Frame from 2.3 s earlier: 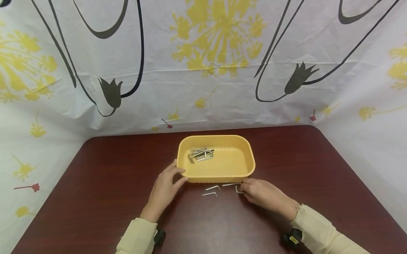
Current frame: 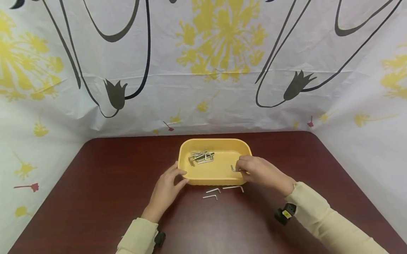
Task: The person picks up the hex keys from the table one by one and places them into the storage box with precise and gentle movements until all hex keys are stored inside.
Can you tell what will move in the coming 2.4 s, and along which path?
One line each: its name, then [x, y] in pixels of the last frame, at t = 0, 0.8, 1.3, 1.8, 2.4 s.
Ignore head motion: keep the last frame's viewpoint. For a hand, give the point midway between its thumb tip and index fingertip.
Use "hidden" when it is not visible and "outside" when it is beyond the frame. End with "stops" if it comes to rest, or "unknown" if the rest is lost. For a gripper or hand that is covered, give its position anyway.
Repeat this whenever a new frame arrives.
silver hex key: [235, 171] [228, 158] [223, 152] [216, 150] [207, 150]
right hand: [245, 172] [238, 159] [230, 152] [225, 149] [218, 145]

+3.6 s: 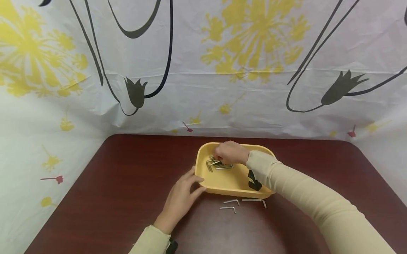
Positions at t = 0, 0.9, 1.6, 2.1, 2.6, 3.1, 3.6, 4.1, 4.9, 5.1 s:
right hand: [226, 155] [230, 155] [236, 157] [242, 164] [245, 171] [250, 180] [255, 186] [260, 198] [244, 212] [242, 213]

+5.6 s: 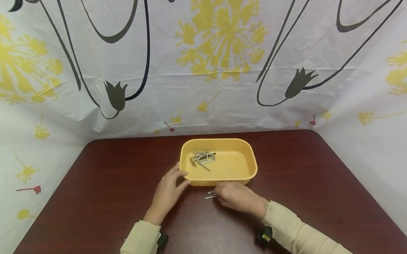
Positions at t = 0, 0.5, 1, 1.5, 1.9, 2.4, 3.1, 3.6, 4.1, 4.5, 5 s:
silver hex key: [212, 197] [210, 198] [210, 199] [210, 199] [210, 199] [213, 197] [216, 189] [217, 179] [217, 169] [216, 164] [213, 158]
right hand: [220, 197] [219, 198] [218, 195] [218, 195] [218, 195] [222, 194] [225, 187] [226, 177] [227, 166] [226, 162] [224, 155]

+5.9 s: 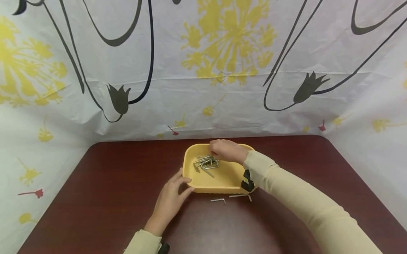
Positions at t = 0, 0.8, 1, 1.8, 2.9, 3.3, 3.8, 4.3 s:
right hand: [219, 153] [214, 152] [212, 151] [210, 154] [215, 153] [223, 162] [230, 177] [236, 188]

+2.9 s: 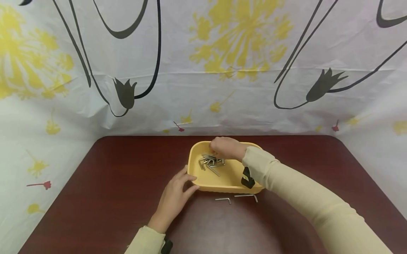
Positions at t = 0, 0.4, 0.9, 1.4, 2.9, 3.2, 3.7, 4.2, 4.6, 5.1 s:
right hand: [221, 152] [229, 161] [237, 178] [242, 189] [228, 203] [227, 203] [225, 204] [229, 203] [234, 205] [240, 196]

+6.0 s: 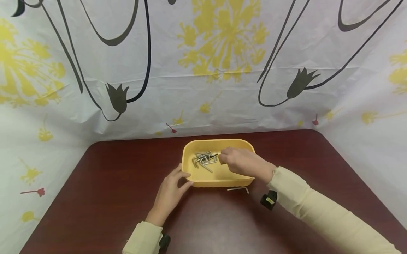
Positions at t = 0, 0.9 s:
silver hex key: [221, 162] [210, 153]
right hand: [230, 162] [214, 151]

